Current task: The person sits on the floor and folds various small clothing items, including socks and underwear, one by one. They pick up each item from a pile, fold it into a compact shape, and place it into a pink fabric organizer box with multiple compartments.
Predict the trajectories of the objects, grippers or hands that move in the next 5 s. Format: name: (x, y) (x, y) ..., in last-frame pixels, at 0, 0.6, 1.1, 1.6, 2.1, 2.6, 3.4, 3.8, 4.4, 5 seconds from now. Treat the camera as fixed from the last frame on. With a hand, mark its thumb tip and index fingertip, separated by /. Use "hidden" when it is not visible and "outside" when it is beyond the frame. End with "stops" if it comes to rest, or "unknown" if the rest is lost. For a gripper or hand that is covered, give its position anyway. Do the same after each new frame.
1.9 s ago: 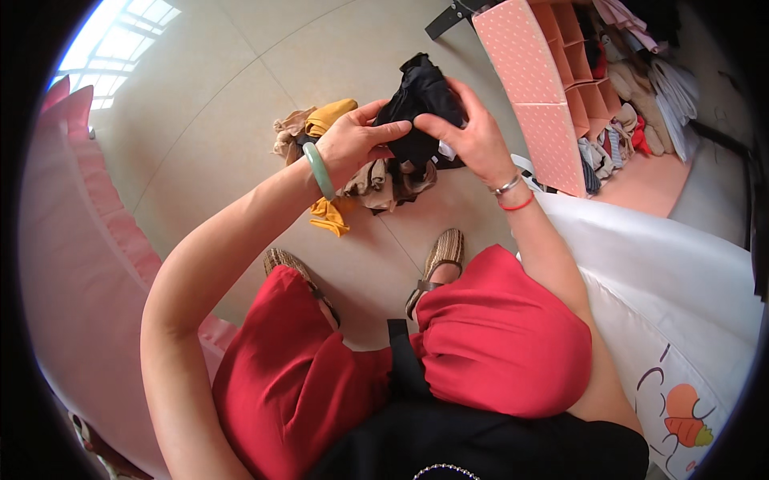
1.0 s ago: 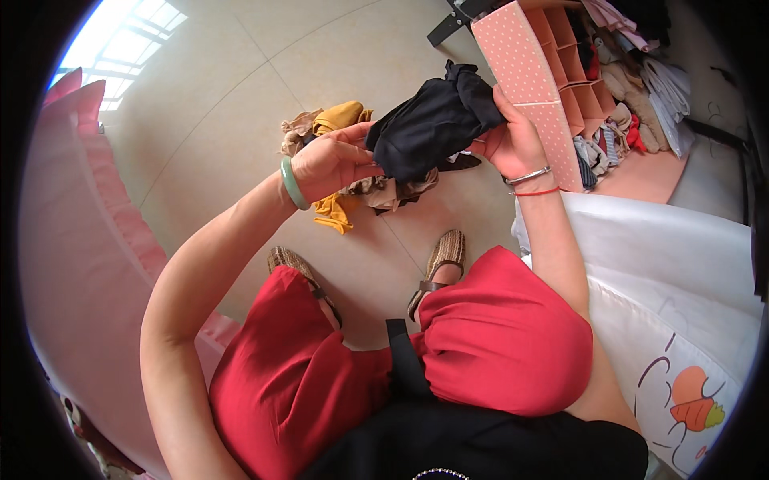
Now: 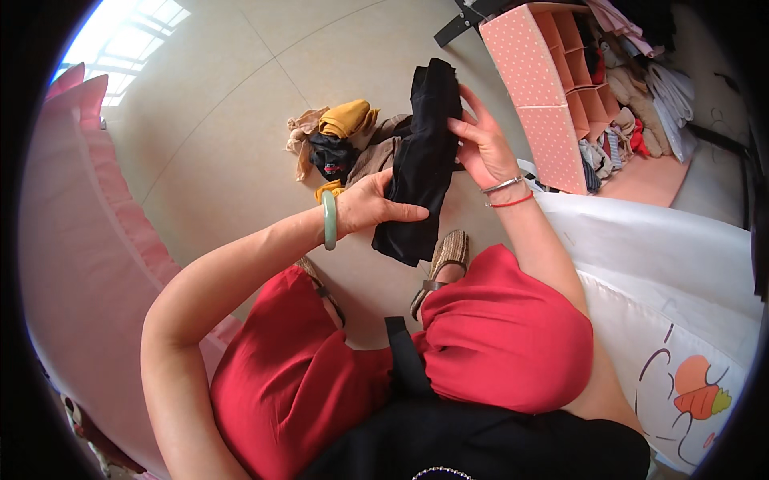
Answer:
black socks: (423, 162) (434, 149) (414, 156) (413, 124) (423, 125) (415, 111) (404, 126) (419, 106) (431, 91) (459, 100)
left hand: (426, 215)/(427, 189) (420, 214)/(418, 203) (417, 167)/(423, 149) (413, 112)/(429, 112) (427, 114)/(443, 107) (406, 106)/(424, 105) (409, 112)/(413, 101) (413, 116)/(410, 77) (400, 81)/(403, 68) (444, 109)/(433, 84)
right hand: (452, 119)/(451, 90) (478, 99)/(471, 77) (465, 125)/(459, 82) (445, 159)/(429, 144) (437, 141)/(438, 109) (451, 146)/(433, 130) (429, 160)/(431, 137) (437, 133)/(448, 121) (453, 124)/(458, 97) (491, 104)/(462, 89)

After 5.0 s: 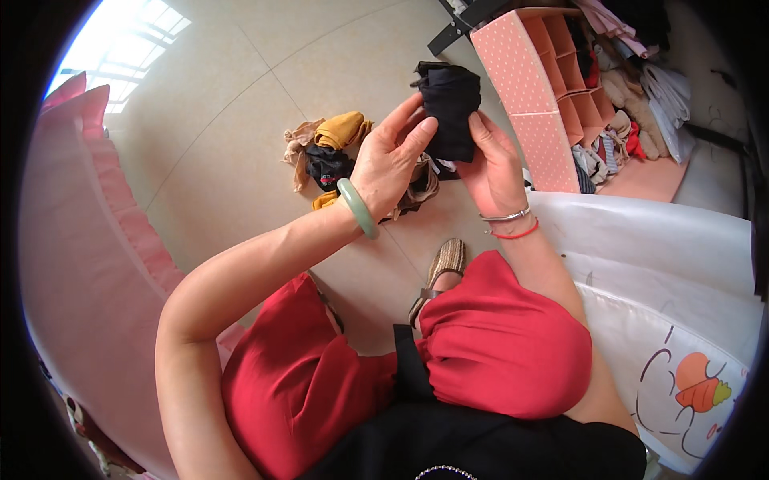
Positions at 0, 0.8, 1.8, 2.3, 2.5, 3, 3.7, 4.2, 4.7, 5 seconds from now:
black socks: (451, 110) (455, 108) (420, 138) (501, 99) (548, 108) (585, 127) (576, 127) (562, 113) (550, 113) (561, 131)
left hand: (435, 120)/(425, 94) (360, 72)/(359, 74) (435, 129)/(433, 110) (517, 85)/(480, 60) (558, 82)/(539, 76) (569, 84)/(562, 83) (550, 154)/(569, 139) (539, 155)/(568, 140) (533, 158)/(566, 143) (533, 133)/(571, 115)
right hand: (482, 113)/(454, 99) (508, 109)/(481, 93) (435, 137)/(409, 149) (493, 115)/(503, 83) (539, 124)/(545, 97) (586, 130)/(590, 117) (577, 136)/(586, 126) (560, 120)/(562, 106) (546, 120)/(552, 107) (563, 99)/(544, 109)

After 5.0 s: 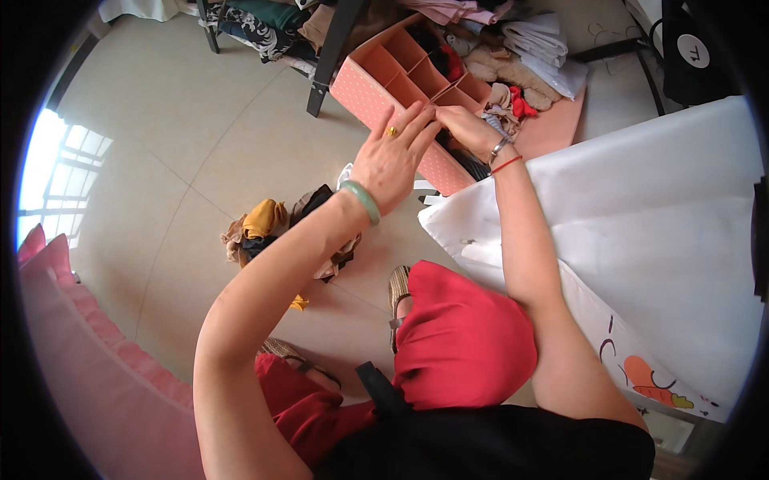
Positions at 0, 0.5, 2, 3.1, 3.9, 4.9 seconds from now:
white socks with black logo: (346, 176) (346, 176) (329, 184) (309, 214) (308, 208) (282, 224)
left hand: (408, 157)/(436, 123) (398, 138)/(430, 124) (308, 160)/(313, 157) (273, 184)/(310, 184) (302, 213)/(292, 197) (280, 192)/(301, 178)
right hand: (431, 107)/(422, 122) (423, 99)/(427, 115) (341, 169)/(342, 175) (335, 147)/(309, 169) (346, 131)/(330, 131) (326, 215)/(316, 208)

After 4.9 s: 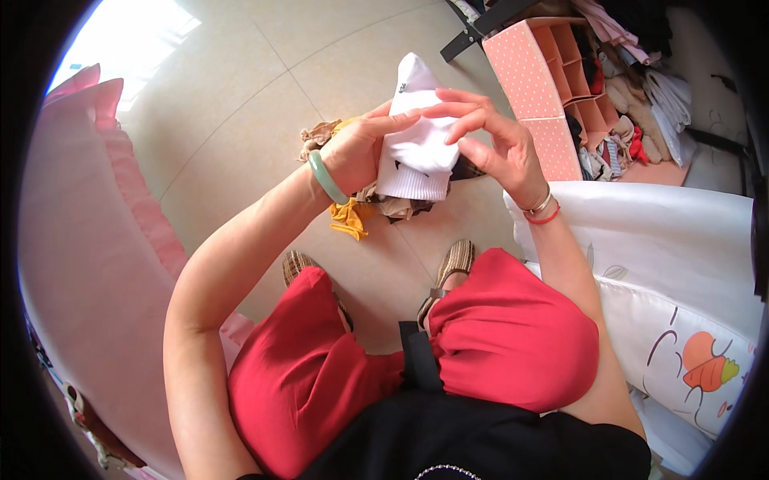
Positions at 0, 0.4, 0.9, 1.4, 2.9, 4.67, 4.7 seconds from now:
white socks with black logo: (417, 134) (433, 131) (422, 98) (516, 74) (512, 103) (528, 95) (527, 95)
left hand: (413, 106)/(431, 105) (425, 147)/(439, 101) (384, 57)/(431, 78) outside/(510, 37) (503, 62)/(505, 42) (514, 66)/(517, 84) (515, 66)/(515, 86)
right hand: (459, 149)/(452, 137) (445, 129)/(452, 97) (486, 92)/(490, 82) (591, 82)/(579, 61) (543, 81)/(532, 58) (541, 113)/(538, 98) (540, 115)/(534, 100)

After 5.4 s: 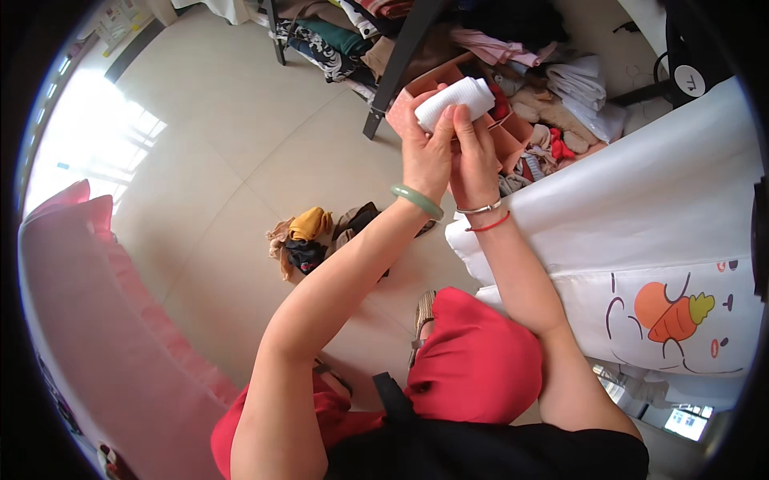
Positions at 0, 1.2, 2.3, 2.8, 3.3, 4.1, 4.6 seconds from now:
white socks with black logo: (454, 104) (536, 134) (511, 117) (515, 123) stops
brown ribbed socks: (345, 228) (345, 228) (345, 228) (345, 228) (345, 228) (345, 228) (334, 239)
left hand: (449, 106)/(439, 93) (542, 175)/(535, 162) (510, 115)/(511, 115) (490, 94)/(508, 119) (459, 80)/(488, 114) (357, 245)/(335, 218) (333, 246)/(333, 223)
right hand: (473, 105)/(450, 95) (538, 142)/(543, 130) (509, 119)/(515, 116) (555, 100)/(537, 117) (556, 109)/(512, 103) (391, 184)/(366, 209) (367, 208)/(359, 220)

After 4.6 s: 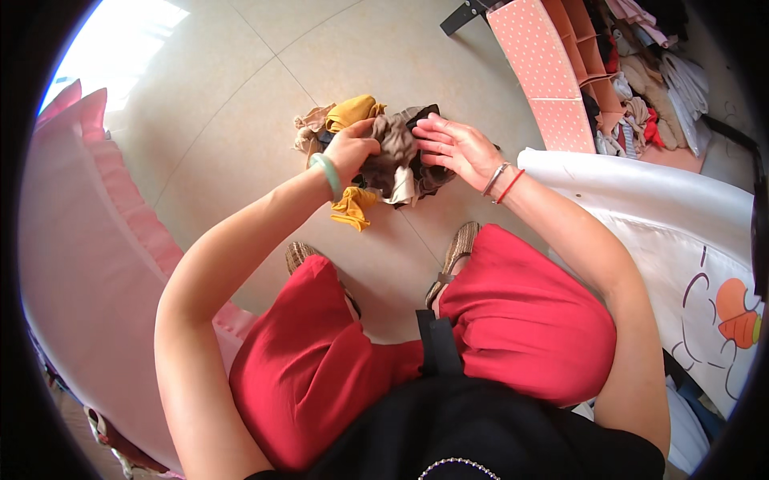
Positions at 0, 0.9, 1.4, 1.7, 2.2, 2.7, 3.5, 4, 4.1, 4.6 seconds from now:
brown ribbed socks: (392, 140) (405, 123) (422, 124) (438, 116) (418, 126) (381, 109) (400, 110) (412, 101) (418, 99) (412, 108)
left hand: (379, 147)/(382, 121) (375, 146)/(389, 121) (406, 147)/(407, 127) (419, 127)/(402, 122) (373, 86)/(390, 102) (359, 53)/(350, 53) (386, 70)/(389, 72) (395, 78)/(398, 78) (399, 74)/(402, 74) (387, 58)/(395, 64)
right hand: (438, 112)/(419, 123) (477, 74)/(466, 78) (436, 98)/(426, 100) (441, 91)/(447, 86) (435, 94)/(431, 88) (418, 145)/(412, 127) (473, 43)/(484, 45) (471, 44)/(466, 48) (489, 42)/(481, 47) (438, 112)/(434, 64)

